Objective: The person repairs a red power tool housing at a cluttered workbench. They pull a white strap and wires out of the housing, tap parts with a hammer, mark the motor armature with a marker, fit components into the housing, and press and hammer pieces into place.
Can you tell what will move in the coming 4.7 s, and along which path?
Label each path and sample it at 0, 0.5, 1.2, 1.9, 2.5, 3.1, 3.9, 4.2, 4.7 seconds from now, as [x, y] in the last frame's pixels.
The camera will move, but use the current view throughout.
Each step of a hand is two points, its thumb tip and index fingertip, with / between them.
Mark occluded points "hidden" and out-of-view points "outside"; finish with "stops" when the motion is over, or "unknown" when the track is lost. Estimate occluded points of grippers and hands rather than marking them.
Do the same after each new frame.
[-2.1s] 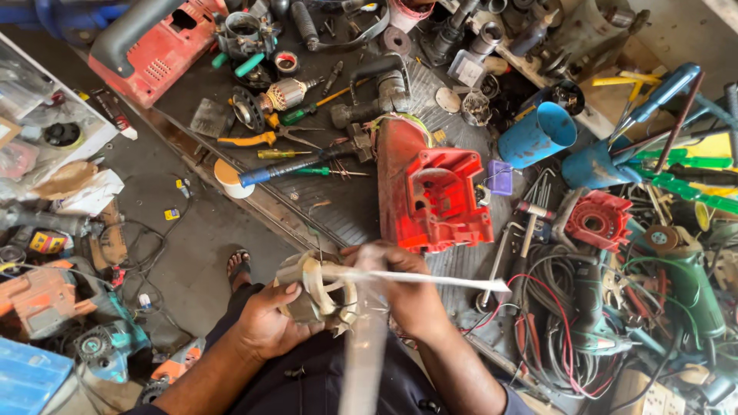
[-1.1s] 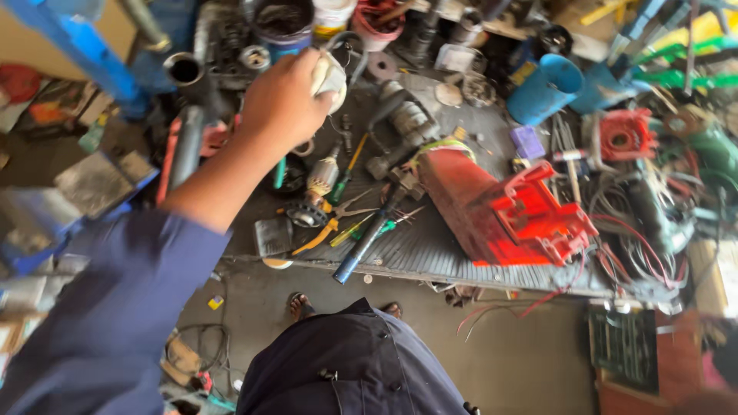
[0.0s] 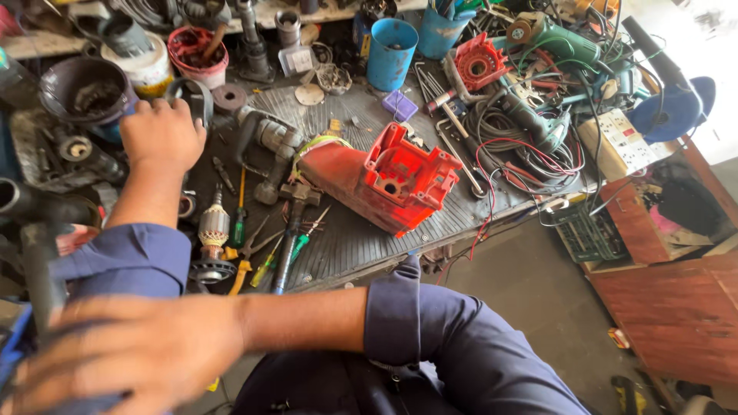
motor armature with black fan: hidden hidden hidden hidden outside outside [501, 90] [502, 156] [422, 247]
left hand: [207, 114]/[180, 100] [330, 116]/[334, 98] [656, 356]/[721, 362] [468, 173]/[442, 127] [402, 153]/[397, 135] [416, 148]/[405, 137] [459, 146]/[435, 123] [479, 159]/[463, 138] [438, 253]/[419, 221]
right hand: outside/[31, 411] [245, 388]/[235, 377] [472, 11]/[489, 12] outside outside unknown

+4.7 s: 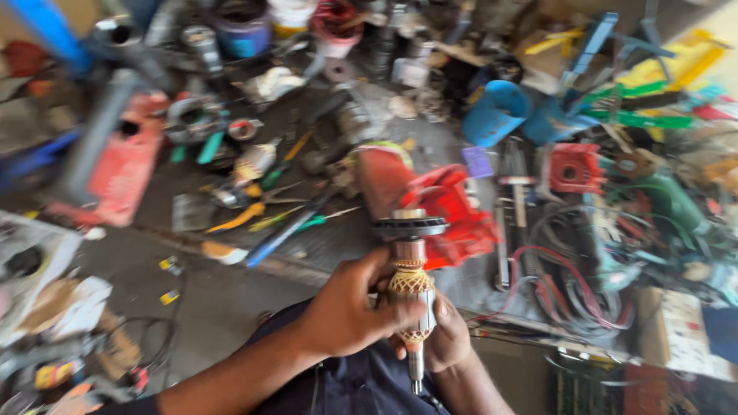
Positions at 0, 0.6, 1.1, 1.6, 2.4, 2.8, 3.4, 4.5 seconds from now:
motor armature with black fan: [412, 297] [370, 333] [396, 376] outside outside outside outside outside
blue marker: hidden hidden hidden hidden [545, 356] [501, 377] outside outside
left hand: [420, 310]/[423, 270] [158, 196]/[142, 175] [326, 327]/[340, 325] [447, 387]/[459, 373] [554, 370]/[545, 357] [504, 387]/[506, 369] outside outside
right hand: [446, 302]/[395, 283] [377, 362]/[366, 308] [406, 405]/[396, 349] outside outside outside outside outside

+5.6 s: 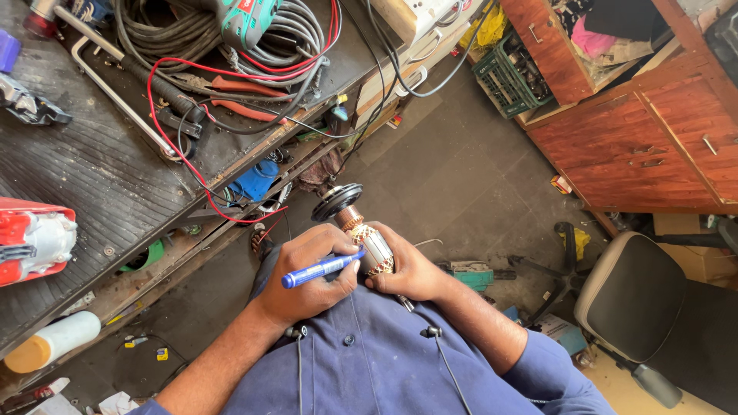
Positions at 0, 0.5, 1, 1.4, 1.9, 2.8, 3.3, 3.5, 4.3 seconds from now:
motor armature with black fan: [371, 248] [371, 246] [370, 210] [361, 150] [336, 160] [372, 148] [364, 151] [357, 157] [389, 166]
blue marker: [322, 269] [320, 268] [268, 255] [287, 208] [279, 201] [320, 150] [326, 141] [327, 137] hidden
left hand: [354, 261]/[348, 251] [348, 262]/[342, 252] [301, 242]/[288, 218] [302, 213]/[300, 190] [287, 197]/[281, 177] [321, 164]/[317, 142] [326, 144]/[325, 134] [331, 145]/[324, 115] [348, 123]/[329, 126]
right hand: [368, 285]/[355, 229] [368, 284]/[356, 230] [368, 243]/[363, 195] [351, 162]/[354, 143] [330, 172]/[305, 110] [358, 162]/[342, 121] [355, 164]/[338, 115] [354, 172]/[342, 108] [375, 177]/[376, 122]

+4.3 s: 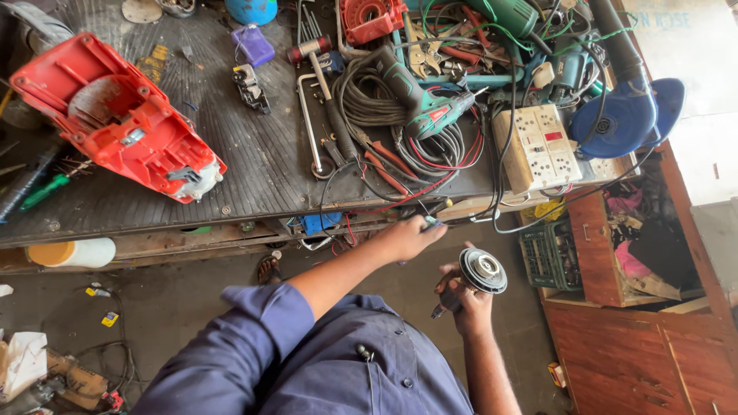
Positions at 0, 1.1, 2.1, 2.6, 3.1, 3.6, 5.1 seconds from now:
red power tool housing: [121, 121] [121, 121] [124, 118] [122, 121] outside outside [94, 95]
motor armature with black fan: [470, 280] [268, 152] [255, 137] [255, 138] [247, 130] stops
left hand: [451, 231]/[427, 222] [106, 231]/[114, 222] [64, 112]/[58, 109] [103, 149]/[99, 143] outside outside [131, 155]/[128, 106]
right hand: [450, 281]/[467, 241] [262, 163]/[263, 124] [258, 169]/[260, 134] [252, 165]/[260, 137] [261, 147]/[268, 116] [189, 41]/[168, 21] unknown

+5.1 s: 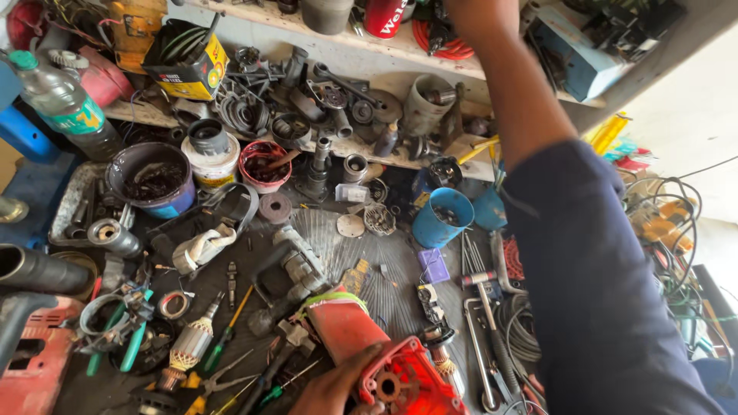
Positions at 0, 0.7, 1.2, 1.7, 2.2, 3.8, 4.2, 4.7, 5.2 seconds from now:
red power tool housing: [386, 369] [391, 373] [393, 376] [394, 388] [384, 365] stops
grey metal stator with copper windings: hidden hidden [580, 54] [616, 302] [530, 412] [474, 311] stops

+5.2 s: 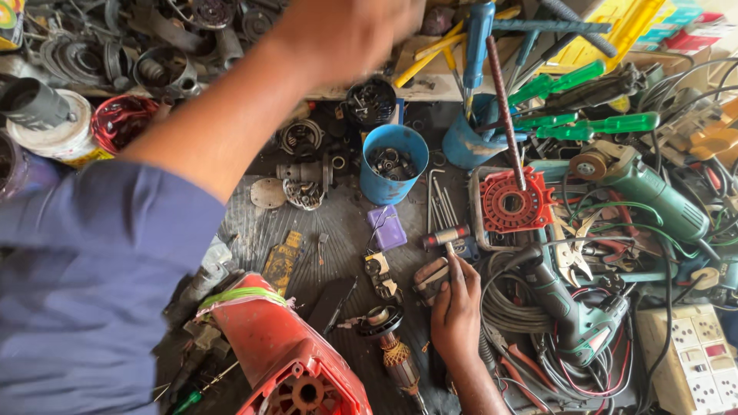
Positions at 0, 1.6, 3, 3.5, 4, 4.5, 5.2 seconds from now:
grey metal stator with copper windings: [434, 280] [433, 281] [434, 279] [434, 277] [434, 272] [437, 262] [437, 306]
left hand: [396, 43]/[408, 28] [325, 77]/[318, 71] unknown
right hand: [448, 284]/[452, 253] [447, 284]/[451, 253] [446, 284]/[452, 255] [446, 283]/[452, 253] [445, 276]/[451, 247] [421, 290]/[465, 234] [418, 326]/[442, 300]

